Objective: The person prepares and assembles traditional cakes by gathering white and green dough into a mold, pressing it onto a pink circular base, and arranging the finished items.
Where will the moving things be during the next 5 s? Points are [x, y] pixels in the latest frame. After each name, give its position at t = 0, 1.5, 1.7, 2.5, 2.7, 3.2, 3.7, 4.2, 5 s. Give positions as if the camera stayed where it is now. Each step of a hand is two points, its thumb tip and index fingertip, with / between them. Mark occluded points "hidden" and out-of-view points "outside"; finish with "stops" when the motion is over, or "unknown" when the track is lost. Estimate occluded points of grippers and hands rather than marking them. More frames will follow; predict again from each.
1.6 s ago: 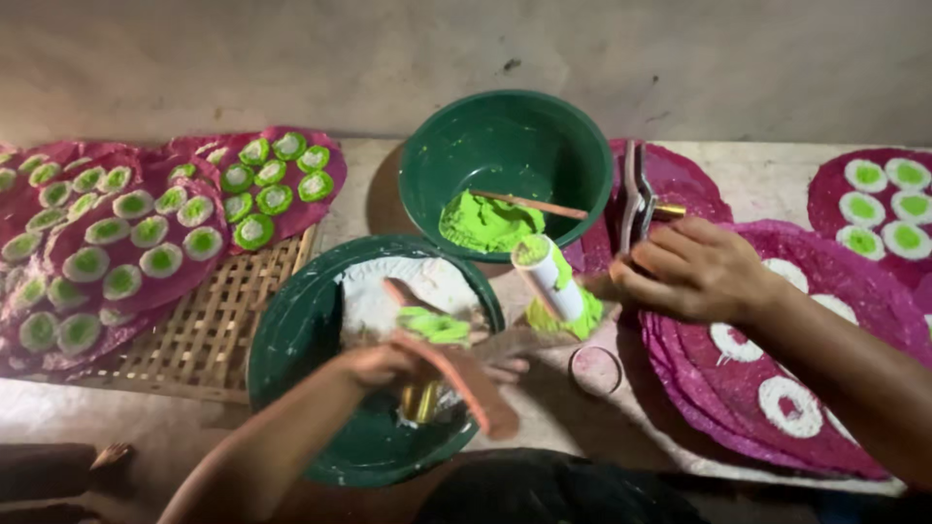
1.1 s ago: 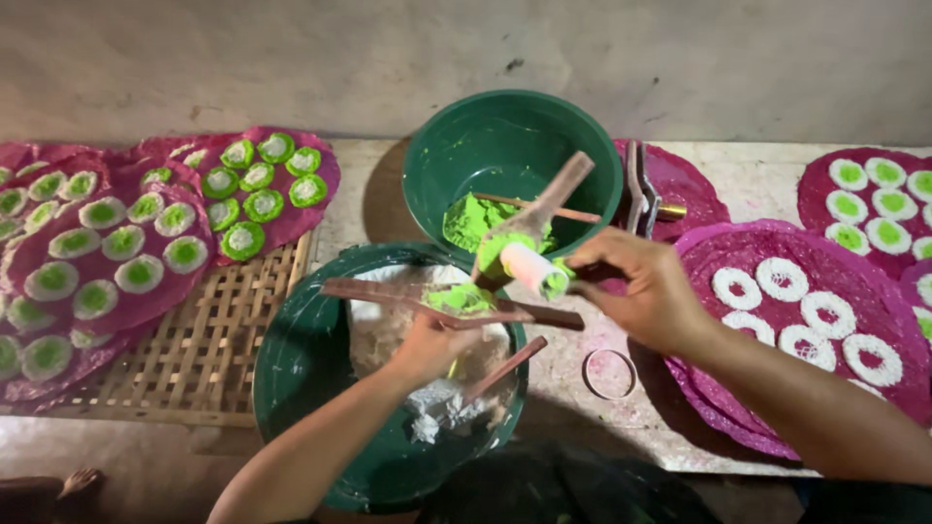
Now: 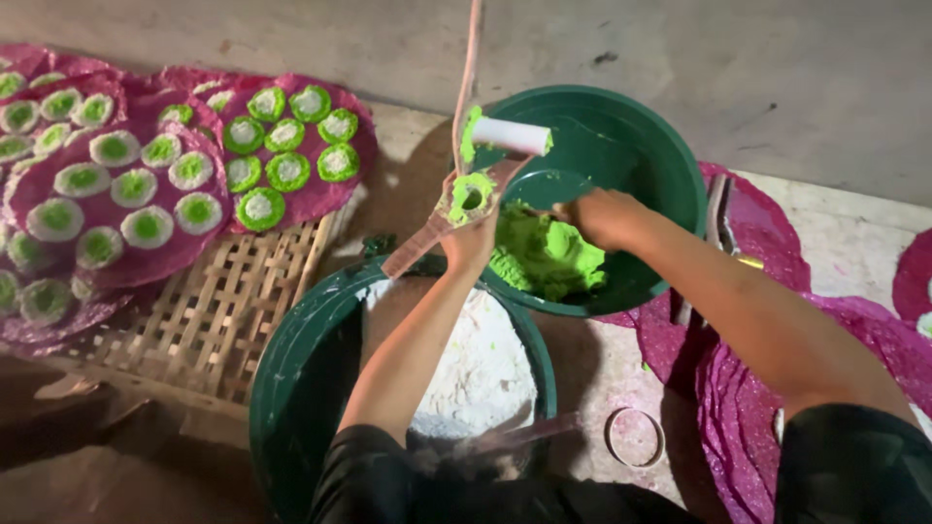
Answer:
wooden dough press with brass nozzle and green residue: [472, 186] [542, 230] [510, 200] [546, 198] [560, 215] [454, 175] [627, 341] [641, 464] outside
wooden spatula for green dough: [550, 213] [597, 244] [638, 224] [595, 261] [621, 239] [600, 229] [607, 261] stops
left hand: [495, 196]/[464, 171] [563, 253]/[546, 219] [536, 220]/[525, 197] [560, 210]/[534, 167] [566, 220]/[544, 163] [474, 208]/[470, 189] [608, 367]/[614, 319] [666, 498]/[687, 450] [891, 383]/outside
right hand: [559, 216]/[562, 213] [610, 268]/[587, 243] [665, 250]/[653, 230] [613, 280]/[607, 258] [636, 247]/[624, 240] [635, 248]/[621, 210] [774, 313]/[778, 232] [699, 519]/[731, 477] outside

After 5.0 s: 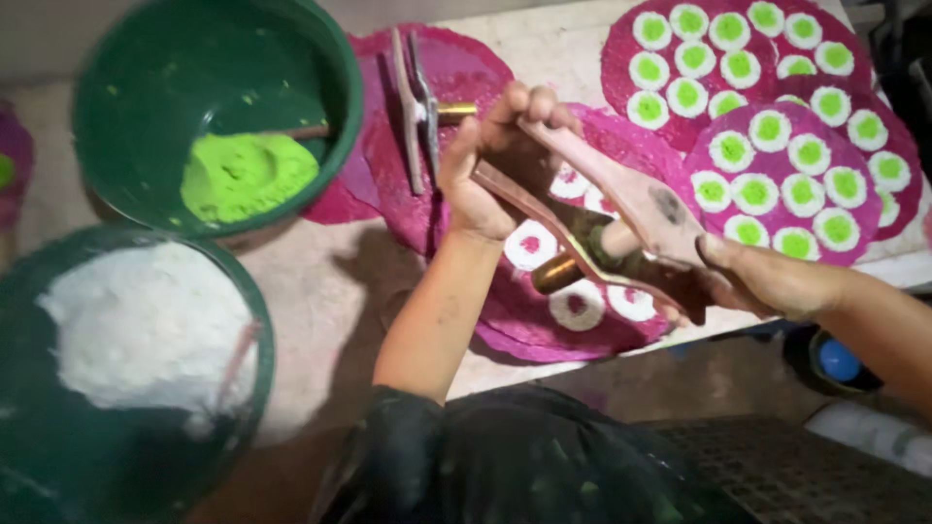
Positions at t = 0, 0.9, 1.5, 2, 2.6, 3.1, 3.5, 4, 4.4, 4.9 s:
wooden dough press with brass nozzle and green residue: [619, 226] [557, 218] [576, 190] [563, 187] [618, 165] [616, 164] [662, 194] [669, 208] [658, 239] [649, 247]
left hand: [462, 123]/[521, 110] [443, 152]/[464, 156] [458, 124]/[477, 117] [458, 117]/[480, 124] [520, 81]/[534, 86] [529, 82]/[544, 95] [575, 107]/[591, 117] [594, 118]/[605, 134] [578, 148]/[592, 157] [567, 154]/[581, 168]
right hand: [693, 238]/[648, 279] [597, 246]/[615, 286] [638, 208]/[614, 257] [603, 204]/[618, 256] [668, 183]/[670, 237] [651, 190]/[656, 228] [707, 227]/[701, 266] [700, 237]/[696, 259] [703, 270]/[687, 307] [679, 273]/[677, 299]

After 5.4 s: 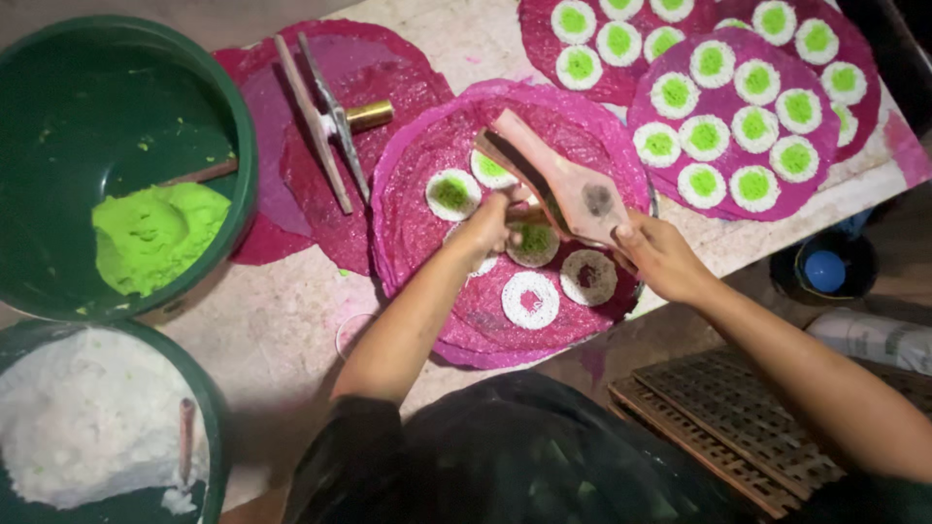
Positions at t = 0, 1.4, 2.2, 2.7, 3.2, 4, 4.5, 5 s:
wooden dough press with brass nozzle and green residue: [578, 201] [564, 250] [640, 230] [654, 189] [637, 181] [701, 144] [747, 140] [394, 35]
left hand: [507, 189]/[528, 202] [441, 160]/[470, 190] [539, 145]/[553, 169] [560, 90]/[568, 115] [548, 98]/[559, 118] [551, 204]/[574, 183] [490, 201]/[505, 169] [336, 313]/[330, 284]
right hand: [623, 226]/[620, 251] [607, 260]/[612, 292] [673, 253]/[677, 261] [697, 210]/[696, 237] [673, 207]/[675, 212] [718, 203]/[691, 226] [734, 218]/[698, 210] [434, 56]/[446, 36]

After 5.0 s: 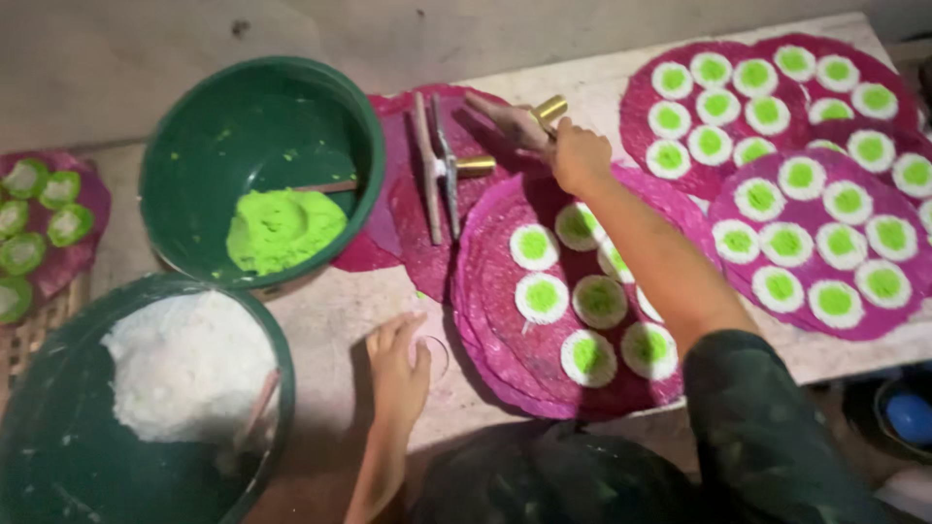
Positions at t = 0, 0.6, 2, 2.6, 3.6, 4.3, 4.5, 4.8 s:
wooden dough press with brass nozzle and green residue: [524, 128] [504, 126] stops
round pink mat with eight cakes: [594, 291] [593, 297] [595, 308] [593, 301] [586, 288] [857, 271] outside outside
left hand: [422, 346]/[423, 319] [458, 331]/[468, 305] [495, 313]/[499, 289] [498, 293]/[506, 269] [498, 279]/[504, 250] [774, 213]/[794, 193] [880, 198]/[904, 184] [845, 204]/[861, 182]
right hand: [553, 149]/[567, 135] [623, 179]/[610, 163] [673, 284]/[651, 259] [704, 292]/[715, 284] [707, 284]/[719, 278] outside outside outside

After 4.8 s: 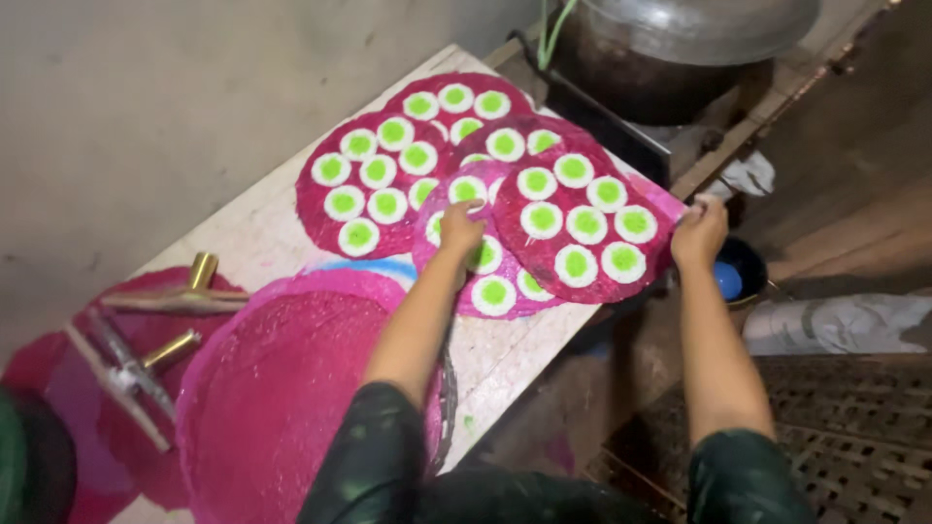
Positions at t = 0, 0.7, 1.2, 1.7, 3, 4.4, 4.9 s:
wooden dough press with brass nozzle and white residue: [127, 376] [127, 376] [127, 376] [148, 390] [221, 493] [324, 382] [396, 373]
small plastic ring mold: [233, 495] [233, 495] [233, 495] outside outside outside outside
round pink mat with eight cakes: [585, 221] [510, 283] stops
stack of round pink mats: [306, 400] [305, 448] [247, 503] outside stops
left hand: [485, 223]/[484, 202] outside outside outside outside outside/[164, 511] outside/[177, 517]
right hand: [690, 198]/[695, 188] [427, 415]/[429, 387] [404, 395]/[420, 350] [126, 474]/[122, 399] [202, 496]/[272, 502] [322, 427]/[372, 457] [401, 434]/[405, 454]

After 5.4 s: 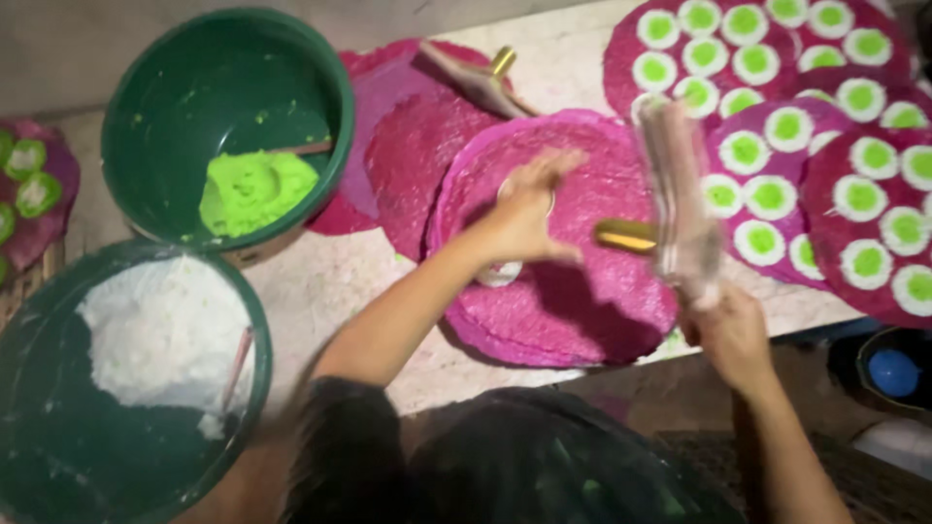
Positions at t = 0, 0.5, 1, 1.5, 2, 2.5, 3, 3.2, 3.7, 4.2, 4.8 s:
wooden dough press with brass nozzle and white residue: [680, 221] [560, 444] [342, 445] [20, 444] outside outside outside outside [58, 433] outside outside
wooden spatula for white dough: [236, 370] [236, 370] [236, 370] [236, 370] [155, 399] [163, 379] [232, 371] [209, 374] [97, 356] outside [54, 374]
small plastic ring mold: [524, 192] [502, 184] stops
left hand: [580, 259]/[582, 155] [548, 438]/[562, 417] [315, 472]/[333, 420] [88, 449]/[69, 424] outside outside outside outside [89, 424]/[29, 397] [21, 397]/outside [9, 376]/outside
right hand: [698, 288]/[683, 303] [634, 465]/[633, 395] [505, 487]/[521, 429] [80, 301]/outside [175, 384]/[159, 386] [153, 404]/[147, 391] [255, 345]/[244, 363] [229, 362]/[198, 379] [148, 325]/[97, 346] [78, 396]/outside [119, 376]/[24, 369]

